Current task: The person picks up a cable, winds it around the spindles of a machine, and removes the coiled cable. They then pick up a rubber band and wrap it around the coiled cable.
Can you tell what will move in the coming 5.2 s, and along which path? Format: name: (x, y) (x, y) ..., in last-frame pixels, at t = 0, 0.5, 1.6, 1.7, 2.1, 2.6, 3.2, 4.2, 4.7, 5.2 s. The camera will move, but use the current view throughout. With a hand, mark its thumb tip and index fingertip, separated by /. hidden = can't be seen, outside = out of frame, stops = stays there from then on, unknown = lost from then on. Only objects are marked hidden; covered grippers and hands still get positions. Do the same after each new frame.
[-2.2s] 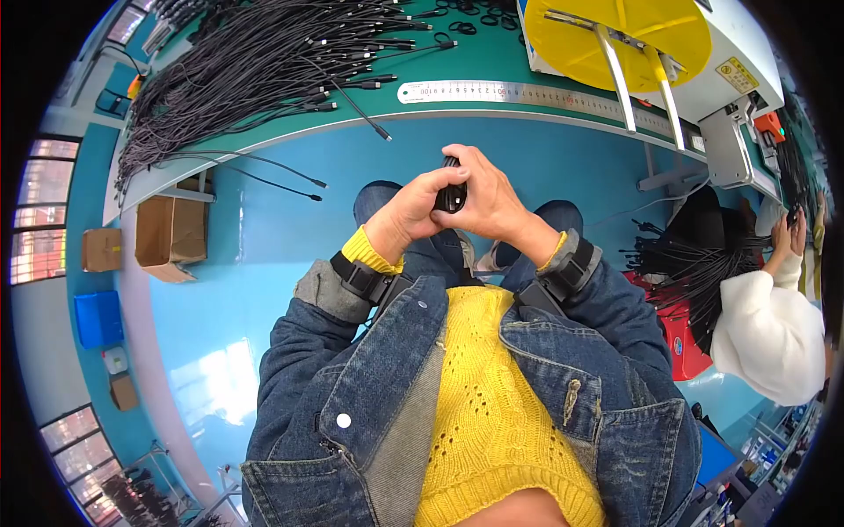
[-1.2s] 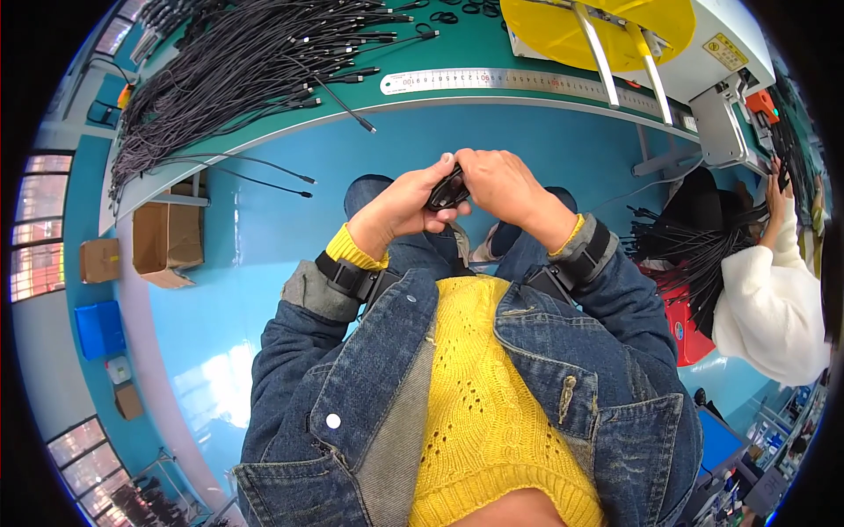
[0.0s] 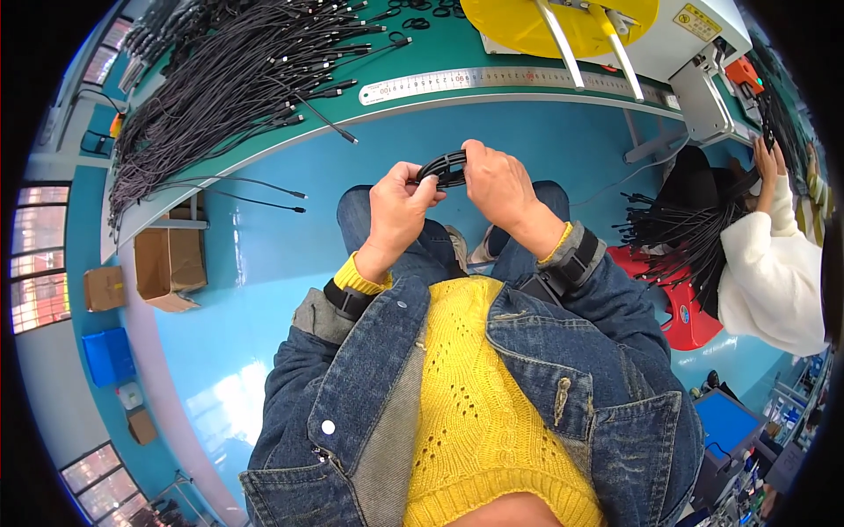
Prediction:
black cable: (443, 171) (442, 184) (345, 88) outside hidden hidden hidden hidden hidden hidden
black cable: (231, 195) (231, 195) (231, 195) (231, 195) (240, 200) (215, 174) (370, 223) (458, 162) (508, 22) (442, 82)
left hand: (433, 179)/(429, 176) (455, 199)/(456, 197) (359, 108)/(348, 122) (228, 12)/(247, 19) (205, 176)/(218, 186) (166, 158)/(189, 164) (231, 232)/(248, 212) (545, 75)/(548, 77) (533, 21)/(531, 18) (516, 11)/(512, 7)
right hand: (470, 164)/(470, 153) (464, 174)/(461, 163) (449, 205)/(459, 215) (448, 209)/(457, 217) (456, 216)/(462, 219) (440, 201)/(434, 195) (589, 200)/(598, 203) (643, 120)/(657, 101) (614, 54)/(621, 48) (612, 66)/(618, 68)

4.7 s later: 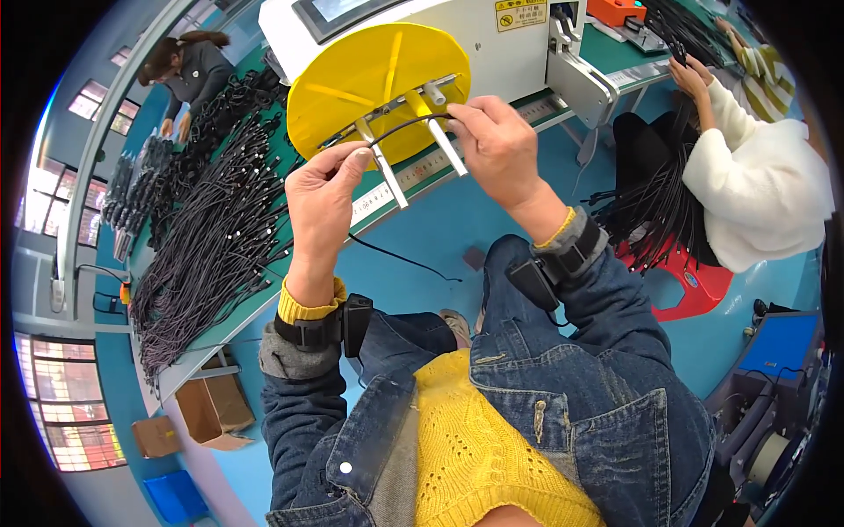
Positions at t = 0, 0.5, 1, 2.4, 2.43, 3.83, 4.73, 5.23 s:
black cable: (369, 145) (349, 229) (350, 256) (440, 144) (440, 143) (452, 177) (365, 300) (388, 312)
left hand: (365, 155)/(368, 147) (355, 149)/(356, 140) (358, 151)/(358, 138) (425, 161)/(421, 128) (424, 160)/(416, 124) (444, 198)/(431, 190) (338, 283)/(376, 282) (396, 290)/(412, 299)
right hand: (455, 124)/(456, 115) (468, 129)/(477, 125) (523, 239)/(526, 243) (471, 177)/(480, 162) (464, 175)/(475, 150) (453, 189)/(465, 162) (375, 284)/(366, 275) (397, 293)/(394, 280)

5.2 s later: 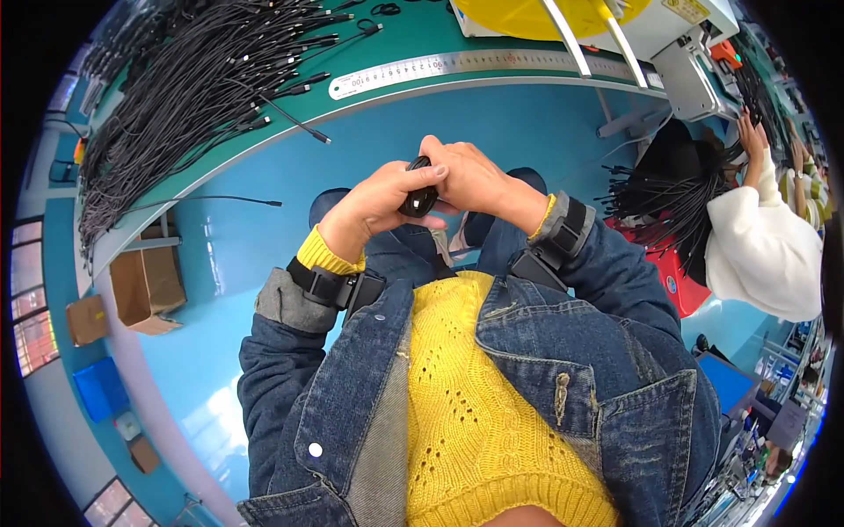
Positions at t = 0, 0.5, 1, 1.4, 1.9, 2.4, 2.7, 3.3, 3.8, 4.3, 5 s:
black cable: (419, 188) (430, 204) (419, 201) (396, 187) (337, 170) (326, 164) (366, 145) (414, 182) (417, 190) (426, 197) (424, 198)
black rubber band: (367, 25) (367, 25) (367, 25) (367, 25) (367, 25) (373, 25) (408, 139) (464, 175) (437, 178) (431, 189) hidden
left hand: (445, 165)/(449, 183) (454, 216)/(447, 220) (432, 209)/(437, 217) (416, 188)/(425, 179) (359, 167)/(363, 165) (354, 155)/(350, 153) (397, 141)/(392, 134) (443, 196)/(441, 184) (439, 224)/(448, 200) (406, 158)/(447, 196) (408, 154)/(447, 176)
right hand: (430, 172)/(432, 156) (433, 196)/(427, 188) (429, 190)/(418, 172) (398, 216)/(381, 152) (372, 29)/(380, 16) (361, 20)/(372, 24) (417, 125)/(418, 139) (470, 183)/(456, 178) (445, 199)/(434, 187) (437, 186)/(436, 175) (431, 215)/(428, 150)

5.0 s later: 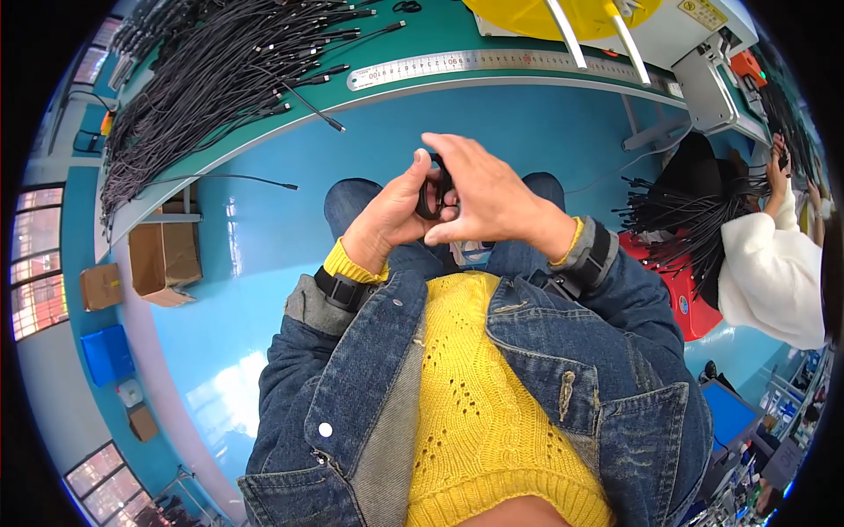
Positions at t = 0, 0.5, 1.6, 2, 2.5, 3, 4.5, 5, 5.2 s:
black cable: (222, 175) (222, 175) (222, 175) (222, 175) (222, 175) (222, 175) (217, 210) (279, 175) (407, 220)
left hand: (422, 144)/(460, 170) (429, 167)/(460, 177) outside/(184, 0) unknown
right hand: (440, 206)/(440, 142) (432, 216)/(424, 164) (482, 231)/(478, 206) (460, 225)/(455, 207) (475, 264)/(471, 249) (465, 226)/(460, 211) (260, 215)/(268, 224) (520, 210)/(517, 223) (605, 207)/(601, 214)

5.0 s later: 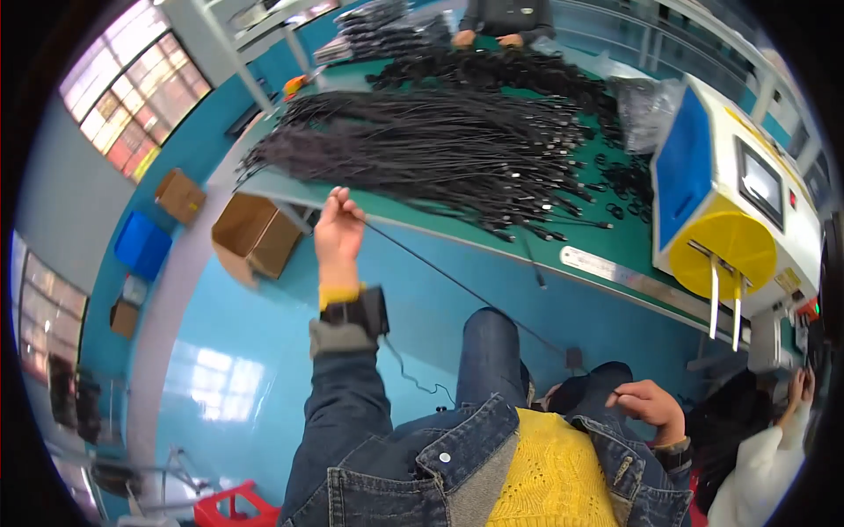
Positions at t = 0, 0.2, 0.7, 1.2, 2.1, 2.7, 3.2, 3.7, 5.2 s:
black cable: (462, 286) (541, 377) (582, 361) (601, 391) (685, 260) (686, 239) (675, 251) (682, 291) (687, 291)
left hand: (322, 210)/(330, 205) (350, 319)/(368, 322) (440, 294)/(449, 298) (609, 406)/(616, 399) (706, 276)/(707, 269) (691, 265)/(696, 257) (681, 276)/(685, 264) (678, 301)/(689, 284) (710, 308)/(715, 283)
right hand: (618, 399)/(610, 408) (660, 412)/(654, 417) (682, 440)/(681, 438) (618, 418)/(625, 412) (718, 289)/(723, 288) (691, 362)/(693, 361) (648, 410)/(645, 409) (644, 402)/(640, 402) (692, 321)/(721, 279)

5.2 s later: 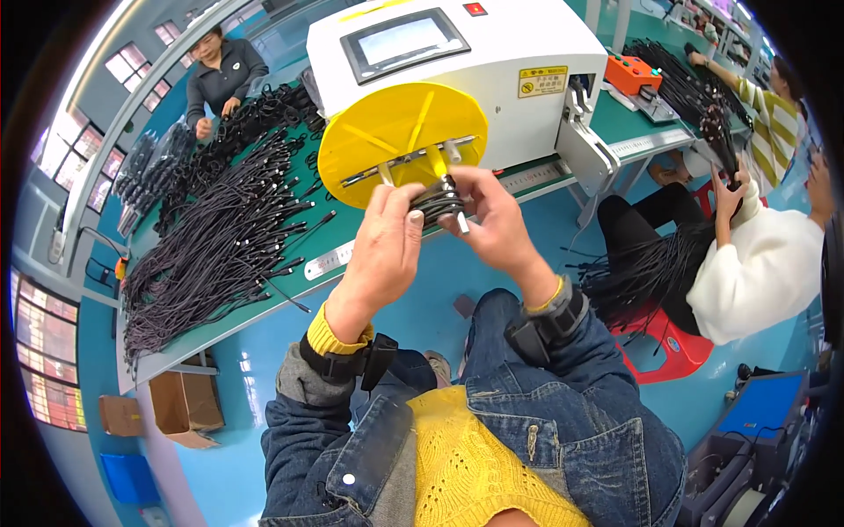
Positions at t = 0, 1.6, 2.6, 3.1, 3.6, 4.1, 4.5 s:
black cable: (437, 203) (402, 360) (414, 377) (416, 369) (375, 343) (357, 359) (360, 353)
left hand: (422, 217)/(415, 186) (407, 334)/(418, 346) (426, 376)/(429, 385) (430, 384)/(428, 388) (396, 354)/(392, 361) (370, 356)/(371, 364) (375, 354)/(377, 361)
right hand: (432, 237)/(445, 165) (407, 339)/(408, 328) (424, 363)/(426, 355) (422, 362)/(424, 355) (382, 342)/(368, 331) (346, 164)/(351, 144) (354, 185)/(347, 174)

